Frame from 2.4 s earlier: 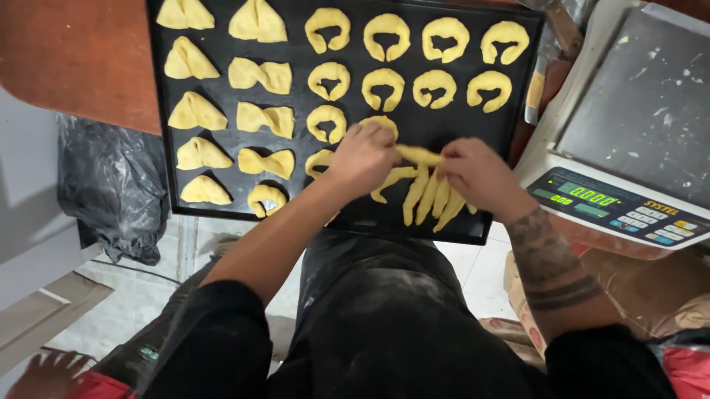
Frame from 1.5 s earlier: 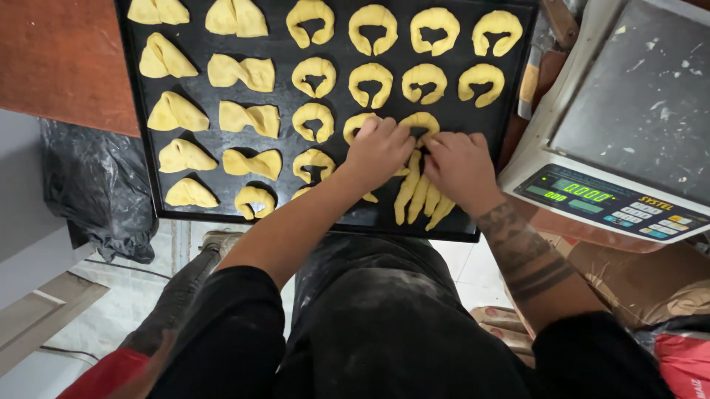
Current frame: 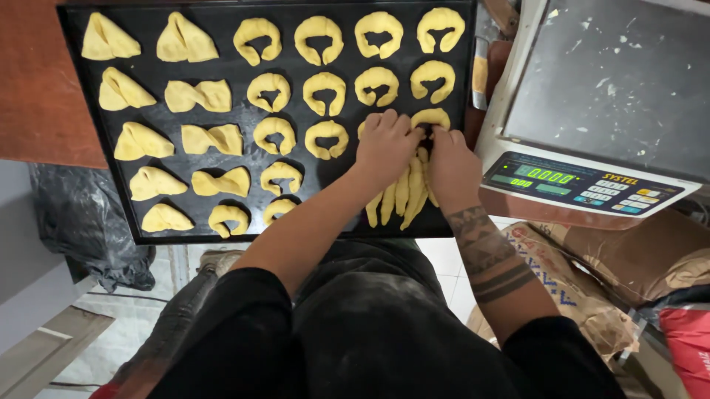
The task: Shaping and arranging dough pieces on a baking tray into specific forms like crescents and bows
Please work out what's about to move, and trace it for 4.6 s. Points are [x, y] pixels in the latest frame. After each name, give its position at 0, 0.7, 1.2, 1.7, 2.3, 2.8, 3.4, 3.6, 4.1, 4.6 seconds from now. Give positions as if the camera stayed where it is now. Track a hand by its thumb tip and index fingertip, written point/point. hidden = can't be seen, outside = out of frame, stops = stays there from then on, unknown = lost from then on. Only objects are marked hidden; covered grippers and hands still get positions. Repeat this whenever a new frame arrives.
rolled dough piece: hidden [373, 195] [358, 184] [346, 214] [326, 165] stops
rolled dough piece: hidden hidden hidden hidden hidden hidden [413, 174] [428, 188] [373, 246] [322, 207]
left hand: [417, 133]/[413, 135] [384, 119]/[399, 118] [329, 213]/[336, 208] [327, 220]/[339, 203] [318, 191]/[320, 174] [317, 187]/[312, 195] [343, 204]/[347, 199] [384, 220]/[388, 208] [361, 241]/[367, 235] [312, 226]/[312, 217]
right hand: [435, 144]/[438, 128] [440, 152]/[439, 140] [372, 190]/[379, 178] [376, 200]/[367, 197] [347, 193]/[336, 171] [344, 201]/[336, 189] [409, 187]/[423, 175] [420, 200]/[442, 184] [389, 236]/[384, 228] [341, 239]/[341, 212]

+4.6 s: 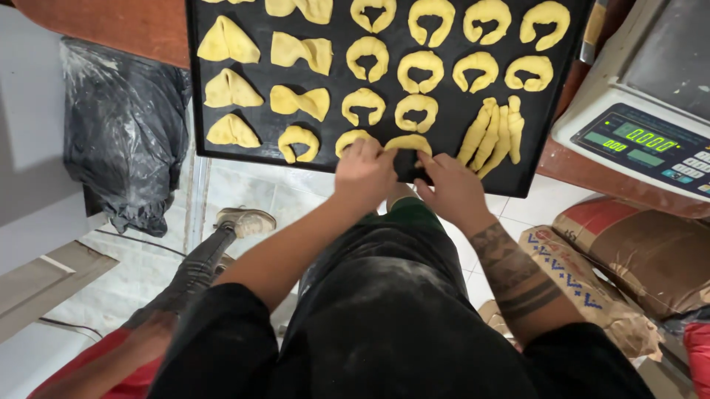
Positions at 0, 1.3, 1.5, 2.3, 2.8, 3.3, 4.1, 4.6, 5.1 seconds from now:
rolled dough piece: [475, 133] [475, 133] [475, 133] [487, 153] [462, 154] [468, 112] stops
rolled dough piece: [488, 139] [488, 139] [488, 139] [501, 162] [510, 151] hidden hidden [508, 156] [506, 147]
rolled dough piece: [501, 142] [501, 142] [501, 142] [527, 165] [551, 161] stops
rolled dough piece: [515, 130] [515, 130] [515, 130] [547, 172] [578, 167] stops
left hand: [392, 163]/[393, 155] [363, 165]/[365, 154] [373, 171]/[377, 155] [488, 167]/[480, 160] [457, 143]/[451, 158] [437, 134]/[443, 123] [459, 123]/[455, 131] [486, 148]/[481, 147] [496, 144]/[492, 137]
right hand: [417, 183]/[420, 156] [538, 167]/[555, 181] [519, 155]/[542, 156] [508, 179]/[522, 181] [486, 165]/[474, 155] [481, 152]/[480, 131] [470, 149]/[468, 131] [518, 158]/[516, 142] [513, 160]/[513, 137]

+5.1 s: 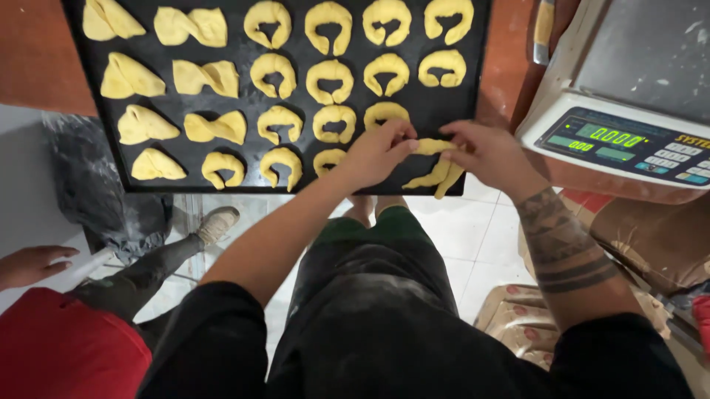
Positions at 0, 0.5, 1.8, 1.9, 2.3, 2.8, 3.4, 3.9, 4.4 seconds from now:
rolled dough piece: [430, 146] [441, 105] stops
rolled dough piece: [437, 173] [437, 173] [441, 165] [443, 150] [397, 189] [392, 152] [384, 150] stops
rolled dough piece: [449, 180] [449, 180] [449, 180] [449, 180] [449, 180] [449, 180] [435, 196] [449, 200] [437, 171]
left hand: [415, 146]/[414, 137] [429, 137]/[434, 119] [430, 166]/[422, 160] [434, 147]/[432, 143] [356, 202]/[370, 195] [369, 173]/[372, 174] [374, 177]/[368, 175] [441, 200]/[438, 197] [411, 179]/[413, 179]
right hand: [445, 157]/[443, 132] [454, 136]/[448, 114] [442, 181]/[445, 153] [440, 168]/[447, 151] [426, 198]/[411, 193] [400, 174]/[402, 174] [446, 169]/[440, 154] [450, 203]/[453, 178] [456, 194]/[460, 186]

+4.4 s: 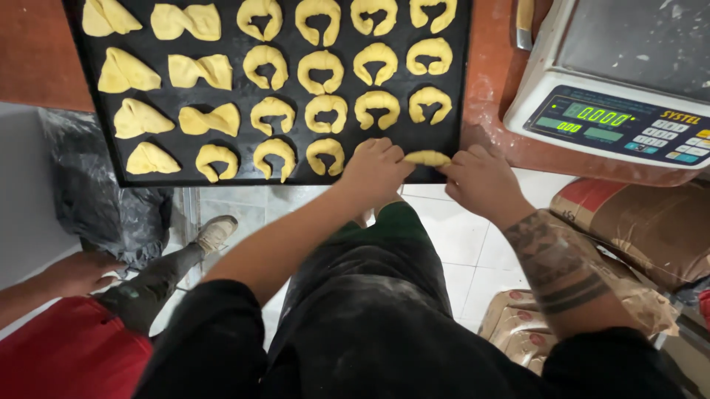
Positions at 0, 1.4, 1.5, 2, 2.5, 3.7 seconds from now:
black baking tray: [280, 58] [280, 58] [280, 58] [280, 58] [254, 91] outside
left hand: [402, 169]/[404, 170] [434, 182]/[431, 164] [437, 184]/[430, 167] [267, 175]/[263, 172] [207, 189]/[196, 173] [27, 379]/[14, 374]
right hand: [447, 184]/[452, 176] [449, 178]/[441, 162] [452, 176]/[440, 161] [468, 161]/[457, 175] [410, 133]/[394, 141] [232, 110]/[254, 129]

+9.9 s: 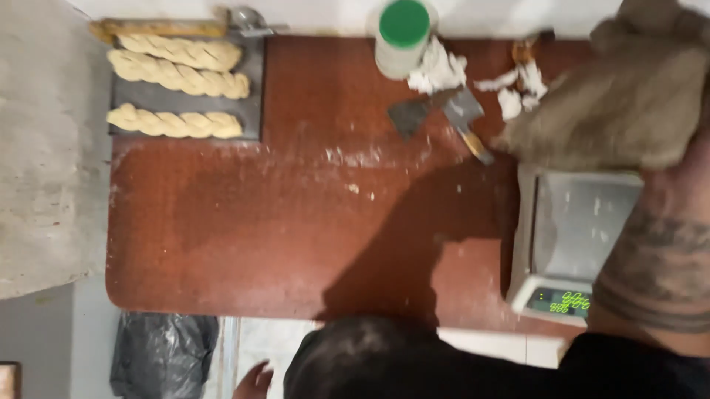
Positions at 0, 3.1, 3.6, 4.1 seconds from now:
beige cleaning cloth: [605, 105] [360, 222] [114, 231] hidden
left hand: [269, 369]/[267, 362] outside unknown
right hand: [683, 23]/[684, 47] [337, 201]/[350, 194] [100, 280]/[104, 263] unknown

